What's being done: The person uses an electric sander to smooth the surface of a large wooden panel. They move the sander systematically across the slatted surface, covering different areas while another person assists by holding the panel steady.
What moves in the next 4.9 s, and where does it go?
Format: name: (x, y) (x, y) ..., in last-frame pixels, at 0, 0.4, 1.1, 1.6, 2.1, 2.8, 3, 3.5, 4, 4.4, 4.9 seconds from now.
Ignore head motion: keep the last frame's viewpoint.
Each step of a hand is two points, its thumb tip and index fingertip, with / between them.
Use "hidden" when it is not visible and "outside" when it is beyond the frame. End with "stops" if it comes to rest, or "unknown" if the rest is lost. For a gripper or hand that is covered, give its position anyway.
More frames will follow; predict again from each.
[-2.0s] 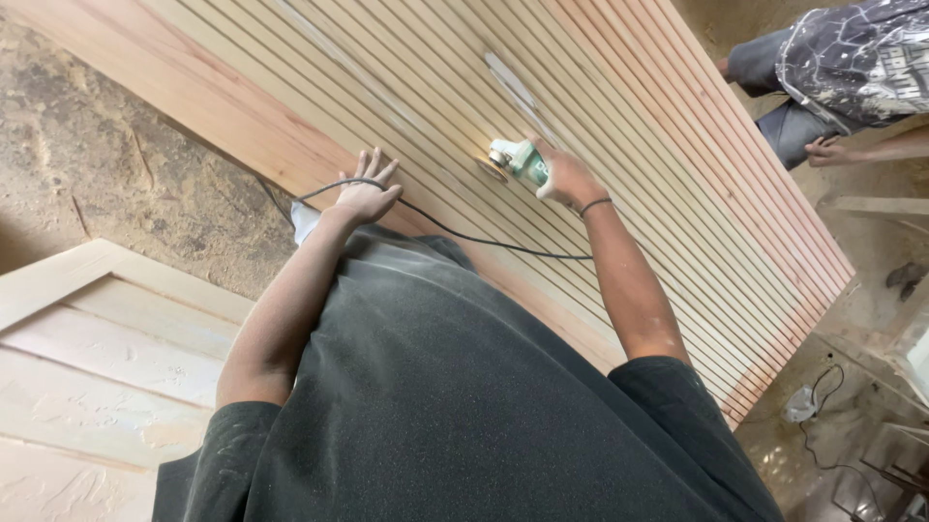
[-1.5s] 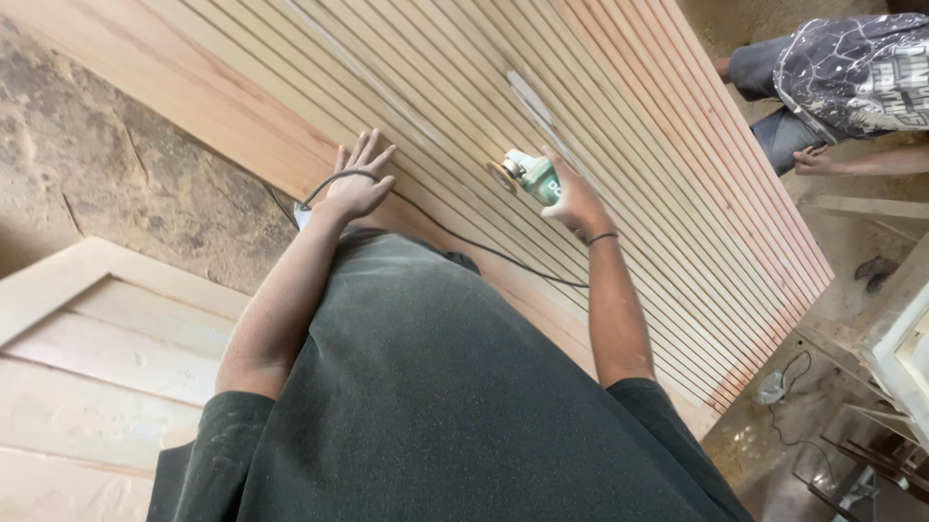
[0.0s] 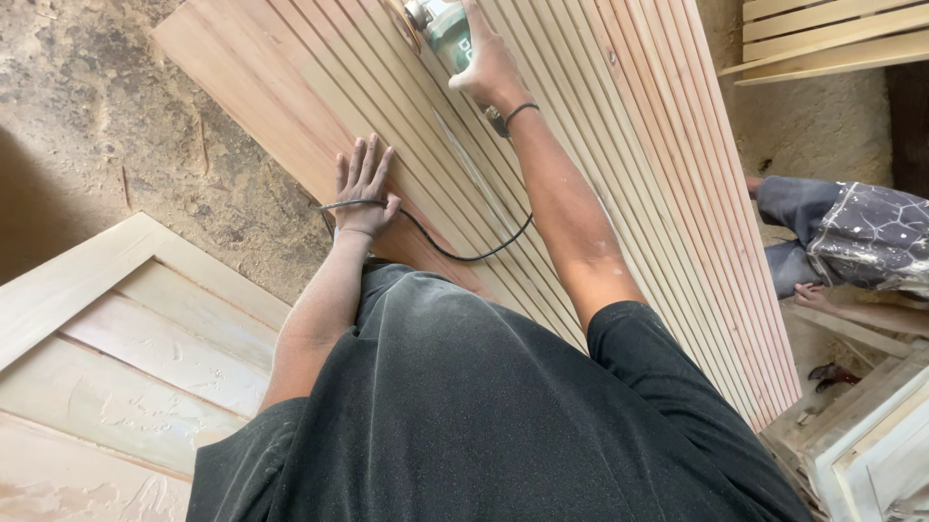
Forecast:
green corded electric sander: (451, 38) (464, 62) (542, 180) (575, 235) (604, 282) (630, 337) (621, 353) (566, 359) (495, 310) (513, 304) (525, 301)
left hand: (393, 199)/(389, 145) (390, 198)/(389, 146) (449, 227)/(451, 182) (483, 265)/(489, 229) (502, 289)/(510, 256) (513, 308)/(528, 278) (502, 288)/(513, 255) (367, 215)/(369, 177) (78, 42)/(131, 52) (148, 49)/(193, 57) (224, 47)/(264, 54)
right hand: (456, 78)/outside (473, 95)/(476, 15) (548, 211)/(553, 145) (579, 260)/(584, 204) (604, 305)/(612, 254) (623, 358)/(646, 317) (605, 361)/(635, 337) (560, 354)/(554, 350) (498, 300)/(499, 303) (521, 295)/(516, 310) (533, 290)/(525, 313)

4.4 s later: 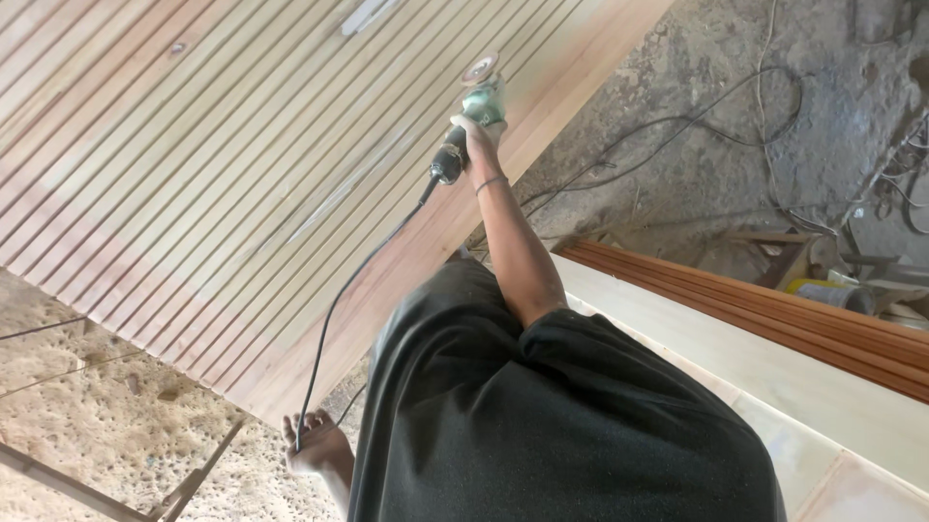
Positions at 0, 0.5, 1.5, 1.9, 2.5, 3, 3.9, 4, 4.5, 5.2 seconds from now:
green corded electric sander: (470, 123) (468, 105) (437, 124) (392, 177) (331, 242) (249, 336) (383, 186) (445, 142) (472, 83) (468, 71)
left hand: (285, 441)/(283, 418) (273, 399)/(270, 375) (245, 437)/(236, 408) (249, 506)/(238, 467) outside/(250, 508) outside outside/(268, 513) (284, 517)/(262, 492) (259, 440)/(248, 406) (268, 429)/(261, 396)
right hand: (456, 119)/(481, 114) (452, 101)/(486, 100) (417, 116)/(471, 120) (370, 170)/(434, 174) (310, 244)/(377, 237) (225, 344)/(300, 325) (364, 201)/(373, 178) (425, 149)/(433, 129) (455, 72)/(485, 65) (452, 55)/(479, 60)

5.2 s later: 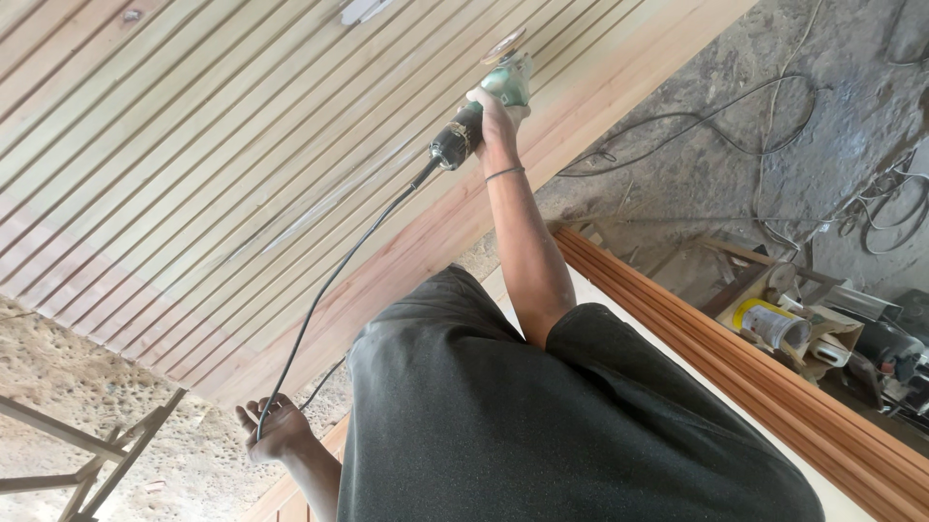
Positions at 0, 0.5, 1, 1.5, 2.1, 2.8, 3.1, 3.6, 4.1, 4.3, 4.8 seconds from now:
green corded electric sander: (486, 106) (471, 115) (396, 182) (330, 235) (241, 313) (262, 314) (364, 211) (294, 184) (269, 207) (275, 207) (289, 189)
left hand: (245, 439)/(238, 407) (247, 443)/(235, 419) (203, 499)/(191, 462) outside/(162, 478) outside/(165, 517) outside/(187, 513) (226, 489)/(219, 467) (375, 394)/(367, 365) (389, 407)/(375, 376) (384, 409)/(369, 378) (381, 403)/(367, 371)
right hand: (472, 90)/(501, 91) (456, 103)/(502, 107) (374, 172)/(430, 173) (308, 235)/(381, 234) (217, 316)/(299, 302) (254, 323)/(255, 312) (351, 231)/(350, 204) (319, 193)/(271, 161) (292, 208)/(254, 190) (295, 207)/(257, 190) (305, 188)/(266, 174)

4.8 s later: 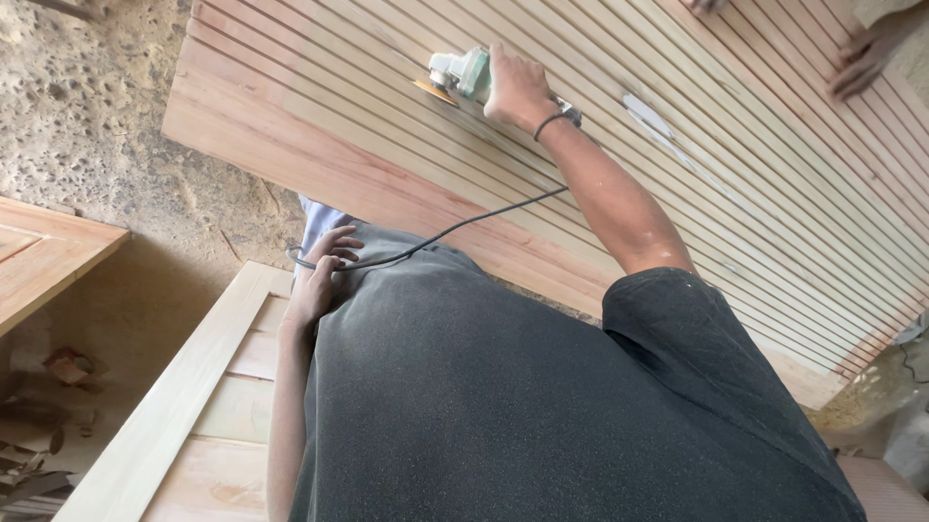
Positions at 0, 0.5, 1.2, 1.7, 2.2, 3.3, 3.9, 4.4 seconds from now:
green corded electric sander: (491, 81) (552, 120) (636, 180) (628, 223) (586, 221) (590, 203) (505, 151) (395, 77)
left hand: (334, 261)/(354, 228) (400, 239)/(420, 220) (467, 224)/(477, 195) (401, 178)/(404, 136) (196, 116)/(194, 74) (226, 129)/(220, 87) (63, 95)/(59, 76) (1, 116)/(22, 105)
right hand: (499, 96)/(498, 56) (556, 135)/(558, 100) (634, 194)/(640, 158) (615, 219)/(619, 215) (600, 206)/(597, 206) (602, 189)/(601, 193) (519, 130)/(519, 177) (404, 49)/(412, 112)

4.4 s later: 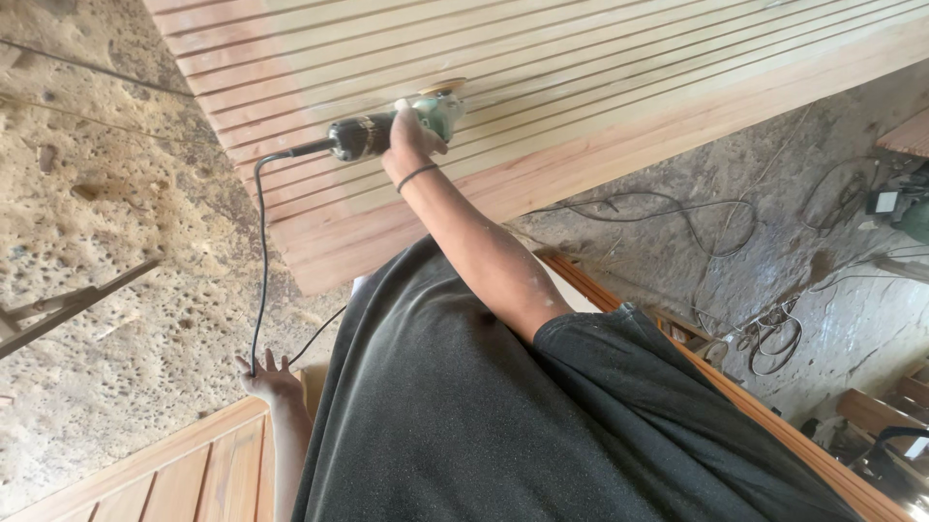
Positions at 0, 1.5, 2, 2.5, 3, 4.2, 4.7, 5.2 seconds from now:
green corded electric sander: (406, 125) (551, 158) (615, 129) (616, 118) (616, 110) (412, 178) (323, 211) (208, 268)
left hand: (232, 365)/(227, 350) (245, 400)/(242, 341) (287, 308)/(297, 266) (340, 297)/(339, 267) (337, 293)/(339, 263) (169, 390)/(182, 349) (169, 404)/(179, 366) (163, 424)/(175, 381)
right hand: (399, 101)/(435, 136) (545, 146)/(541, 148) (613, 120)/(612, 121) (617, 104)/(618, 105) (622, 90)/(621, 98) (404, 159)/(441, 180) (312, 193)/(365, 217) (187, 256)/(225, 260)

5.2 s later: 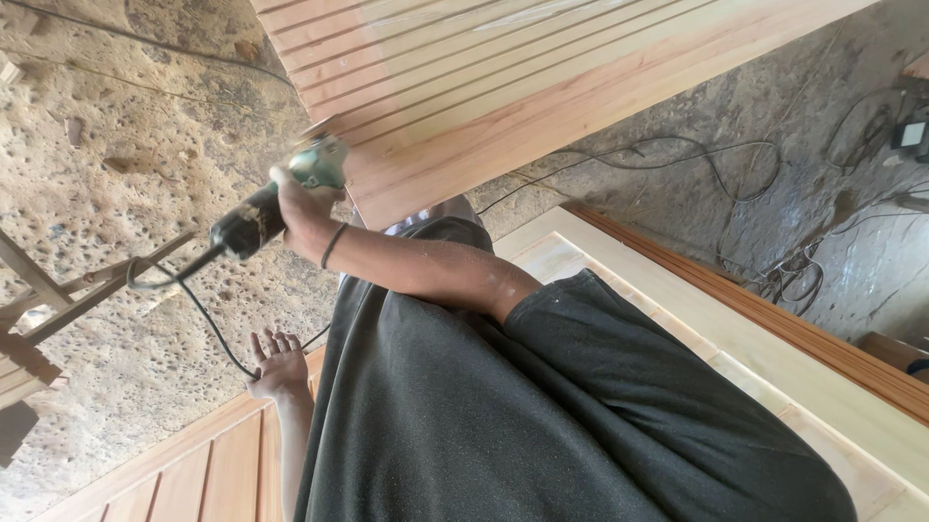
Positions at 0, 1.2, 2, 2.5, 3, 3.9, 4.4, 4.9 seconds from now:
green corded electric sander: (287, 193) (636, 112) (664, 64) (667, 54) (658, 55) (580, 91) (505, 121) (419, 163)
left hand: (241, 369)/(247, 328) (318, 164)/(313, 128) (454, 125)/(408, 91) (443, 128)/(398, 93) (443, 129)/(396, 93) (309, 190)/(268, 171) (255, 247)/(232, 243) (216, 297)/(204, 298)
right hand: (269, 178)/(301, 186) (630, 103)/(624, 107) (656, 53)/(651, 58) (662, 41)/(663, 49) (656, 37)/(662, 48) (578, 68)/(600, 97) (503, 101)/(533, 131) (409, 143)/(454, 172)

